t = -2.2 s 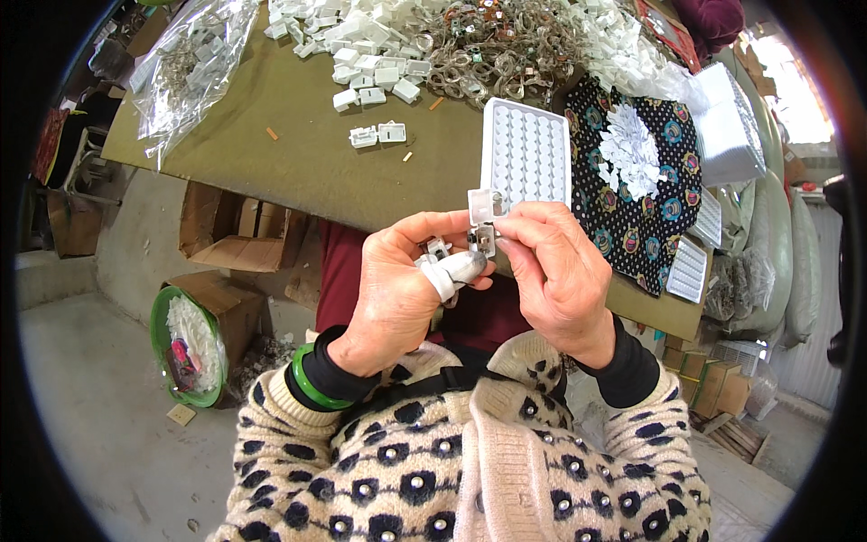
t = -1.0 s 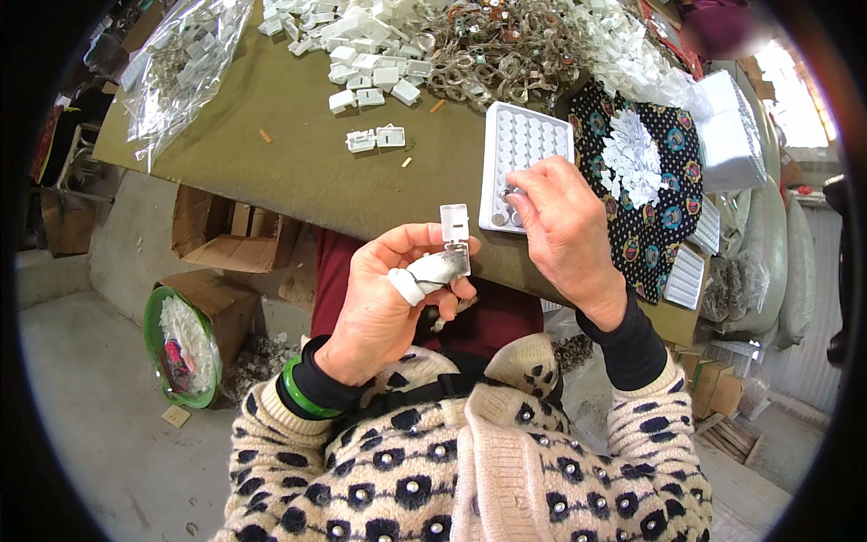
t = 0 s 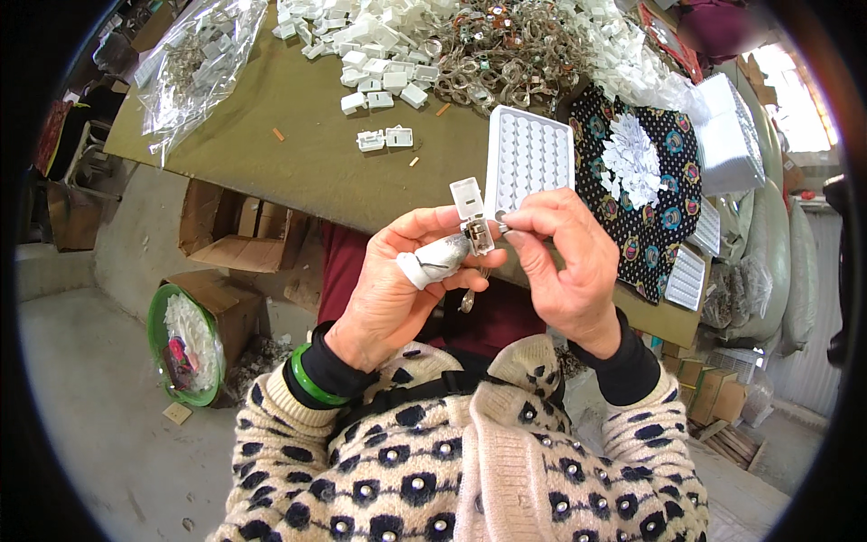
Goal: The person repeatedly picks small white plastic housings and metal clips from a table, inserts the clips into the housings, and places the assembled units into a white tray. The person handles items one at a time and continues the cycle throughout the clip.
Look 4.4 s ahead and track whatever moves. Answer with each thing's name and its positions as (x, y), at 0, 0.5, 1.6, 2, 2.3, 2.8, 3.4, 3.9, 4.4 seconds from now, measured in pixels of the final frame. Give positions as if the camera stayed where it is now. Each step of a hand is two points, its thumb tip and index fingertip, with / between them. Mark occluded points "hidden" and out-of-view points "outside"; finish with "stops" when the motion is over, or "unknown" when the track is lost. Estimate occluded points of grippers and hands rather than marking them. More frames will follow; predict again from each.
white hinged plastic housing: (474, 220) (478, 230) (494, 250) (485, 254) (484, 270) (473, 263) (491, 268) (492, 274) (495, 267)
silver button battery: (504, 228) (484, 241) (493, 258) hidden hidden hidden hidden hidden hidden
small white plastic tab: hidden hidden hidden hidden hidden hidden (599, 193) (600, 192) (601, 242)
left hand: (441, 238)/(461, 209) (454, 250)/(464, 225) (465, 252)/(472, 240) (458, 248)/(464, 234) (464, 257)/(465, 252) (445, 260)/(453, 244) (454, 263)/(473, 250) (458, 264)/(477, 253) (467, 256)/(484, 243)
right hand: (510, 234)/(517, 219) (491, 245)/(495, 229) (509, 232)/(504, 216) (482, 266)/(478, 231) (472, 279)/(478, 242) (563, 256)/(567, 228) (614, 206)/(610, 197) (602, 198)/(606, 196) (607, 235)/(600, 222)

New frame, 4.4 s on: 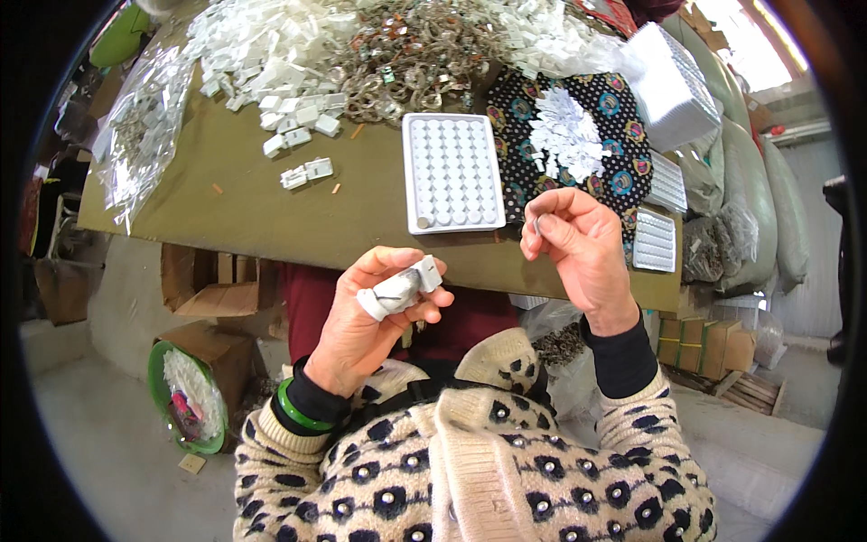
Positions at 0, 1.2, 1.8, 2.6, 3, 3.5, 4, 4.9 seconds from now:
white hinged plastic housing: (306, 173) (306, 173) (306, 173) (306, 173) (310, 173) (319, 188) (353, 189) (344, 190)
coiled wire with small circuit board: hidden hidden hidden hidden hidden hidden (458, 45) (472, 62)
small white plastic tab: (536, 225) (413, 265) (425, 274) hidden hidden hidden hidden hidden
left hand: (395, 268)/(413, 252) (399, 273)/(407, 255) (396, 271)/(414, 262) (150, 95)/(148, 66) (294, 187)/(299, 160) (303, 201)/(312, 181) (359, 220)/(360, 185) (366, 203)/(359, 189)
right hand: (541, 217)/(531, 205) (436, 270)/(422, 266) (440, 275)/(436, 271) (484, 273)/(484, 266) (466, 271)/(466, 263) (477, 164)/(479, 159) (455, 41)/(471, 40) (502, 52)/(498, 43)

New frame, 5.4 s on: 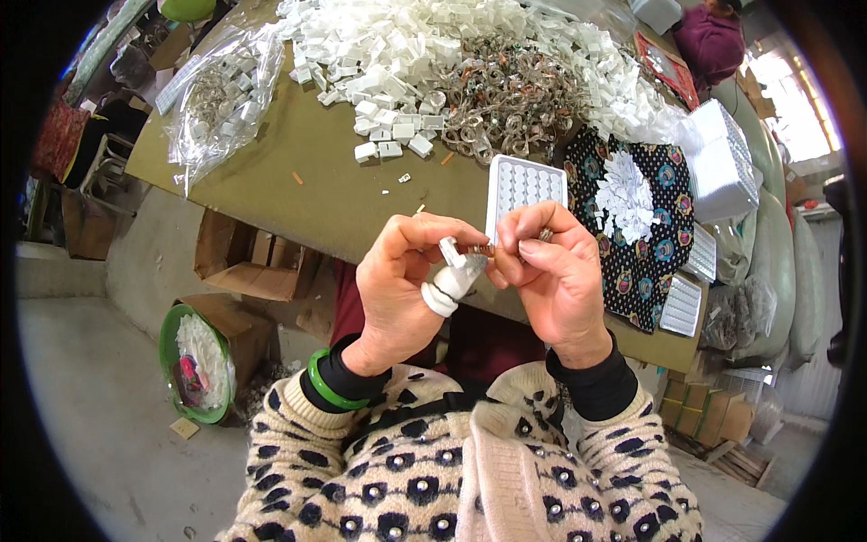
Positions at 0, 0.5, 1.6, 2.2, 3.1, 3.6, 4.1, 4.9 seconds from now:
white hinged plastic housing: (452, 253) (465, 269) (440, 246) (467, 253) (475, 256) (464, 255) (459, 264) (463, 269)
coiled wire with small circuit board: (490, 249) (488, 265) (477, 262) (488, 263) (487, 280) (484, 278) (474, 285) (444, 336)
left hand: (479, 263)/(453, 232) (481, 279)/(458, 249) (461, 262)/(441, 246) (468, 276)/(474, 241) (474, 292)/(469, 265) (465, 277)/(460, 256) (450, 275)/(462, 257) (451, 283)/(461, 262)
right hand: (526, 245)/(524, 232) (499, 262)/(505, 257) (491, 282)/(495, 278) (495, 272)/(502, 264) (498, 285)/(497, 278) (493, 287)/(502, 279) (483, 292)/(491, 290) (506, 267)/(512, 253)

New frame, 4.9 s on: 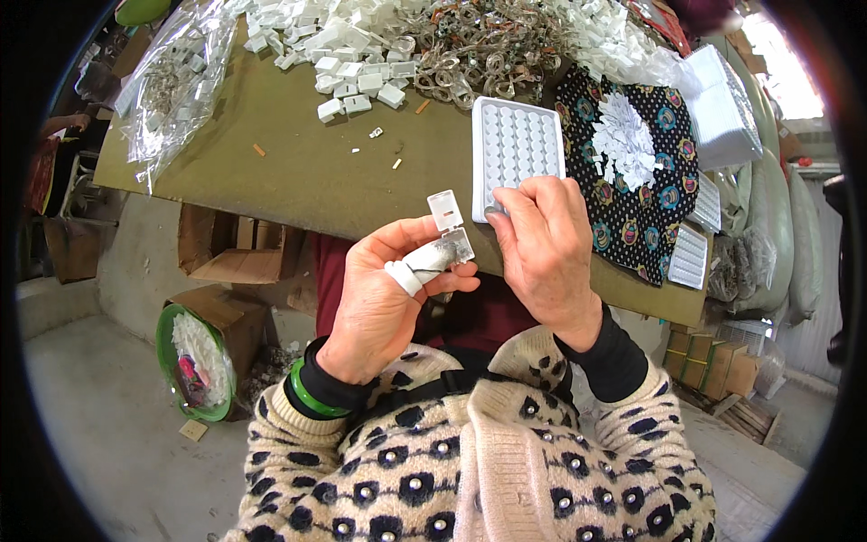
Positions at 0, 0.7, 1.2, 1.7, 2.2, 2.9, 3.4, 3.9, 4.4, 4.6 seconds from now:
white hinged plastic housing: (451, 228) (446, 244) (485, 230) (480, 235) (443, 210) (419, 208) (425, 214) (446, 220) (449, 204) (459, 200)
white plastic battery tray: (518, 154) (518, 154) (518, 154) (519, 158) (558, 125) (691, 258) (678, 198) (691, 248) stops
silver button battery: (492, 211) (486, 246) (478, 246) hidden hidden hidden hidden hidden hidden hidden
left hand: (438, 245)/(448, 219) (450, 256)/(459, 226) (472, 260)/(476, 225) (468, 252)/(471, 224) (438, 227)/(441, 207) (405, 226)/(410, 204) (416, 230)/(418, 209) (437, 238)/(444, 217) (441, 223)/(445, 204) (449, 216)/(454, 200)
right hand: (500, 222)/(505, 205) (493, 249)/(501, 240) (497, 255)/(493, 244) (518, 235)/(518, 221) (586, 195)/(599, 190) (681, 270)/(686, 271) (669, 222)/(673, 223) (655, 208)/(655, 205) (541, 128)/(544, 123) (556, 130)/(561, 128)

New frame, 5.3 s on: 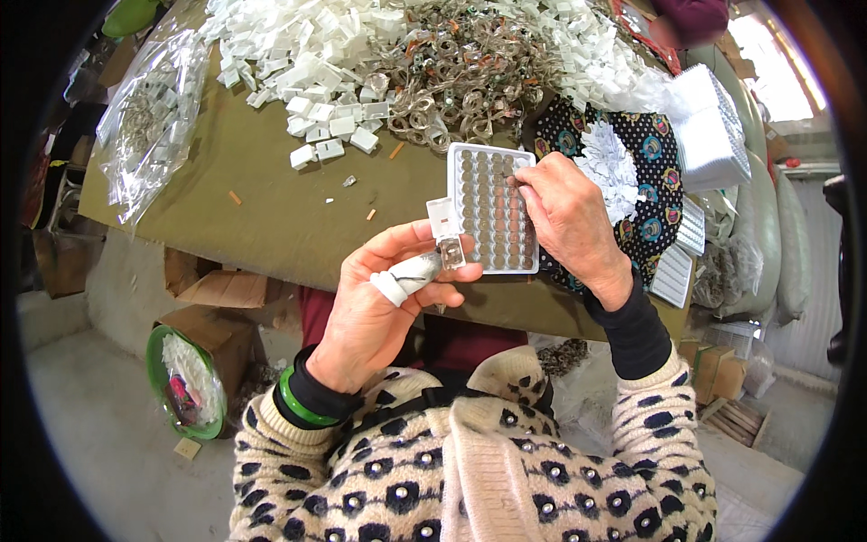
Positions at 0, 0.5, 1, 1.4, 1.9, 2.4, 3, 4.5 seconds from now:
white hinged plastic housing: (446, 233) (456, 239) (447, 262) (458, 255) (459, 266) (460, 272) (472, 285) (446, 291)
coiled wire with small circuit board: (440, 304) (444, 312) (450, 316) (456, 319) (452, 323) (457, 332) (464, 343) hidden
silver button battery: (516, 178) (468, 248) hidden hidden hidden hidden hidden hidden
left hand: (423, 258)/(440, 219) (440, 266)/(447, 231) (440, 276)/(445, 256) (437, 280)/(451, 250) (435, 288)/(450, 257) (442, 306)/(452, 274) (438, 301)/(457, 269) (428, 297)/(437, 271)
right hand: (532, 192)/(526, 181) (485, 259)/(485, 243) (492, 282)/(479, 264) (480, 269)/(483, 254) (472, 284)/(476, 274) (463, 290)/(460, 228) (482, 273)/(481, 247) (574, 227)/(576, 213)

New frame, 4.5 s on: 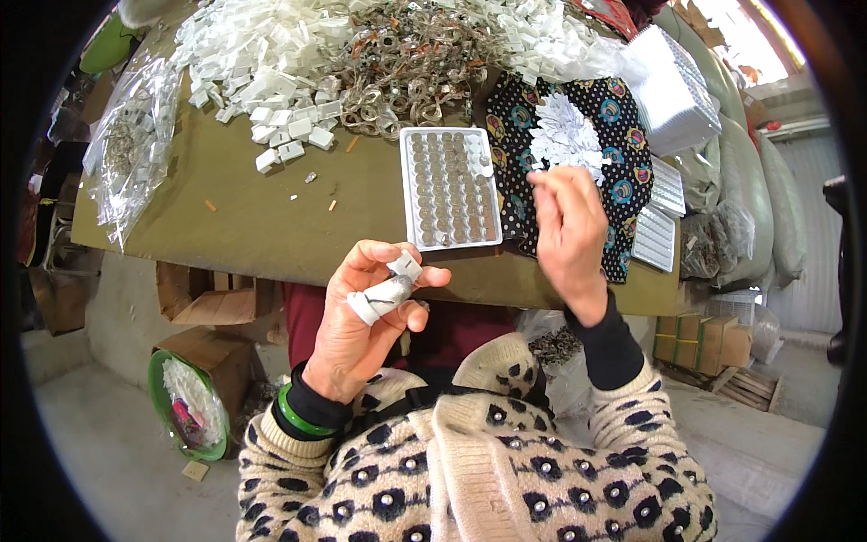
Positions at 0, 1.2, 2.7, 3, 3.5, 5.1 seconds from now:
white hinged plastic housing: (405, 267) (413, 277) (427, 288) (411, 285) (376, 248) (329, 248)
coiled wire with small circuit board: hidden hidden (417, 332) (410, 316) (398, 292) hidden
coiled wire with small circuit board: hidden hidden hidden hidden (418, 54) (395, 247)
small white plastic tab: (534, 176) (420, 265) (438, 287) hidden hidden hidden
left hand: (387, 274)/(395, 249) (379, 274)/(407, 244) (412, 285)/(421, 267) (402, 277)/(413, 258) (367, 238)/(377, 224) (362, 233)/(359, 214)
right hand: (535, 195)/(535, 180) (442, 271)/(434, 263) (452, 284)/(447, 278) (424, 281)/(430, 273) (427, 54)/(426, 45) (398, 216)/(388, 190)

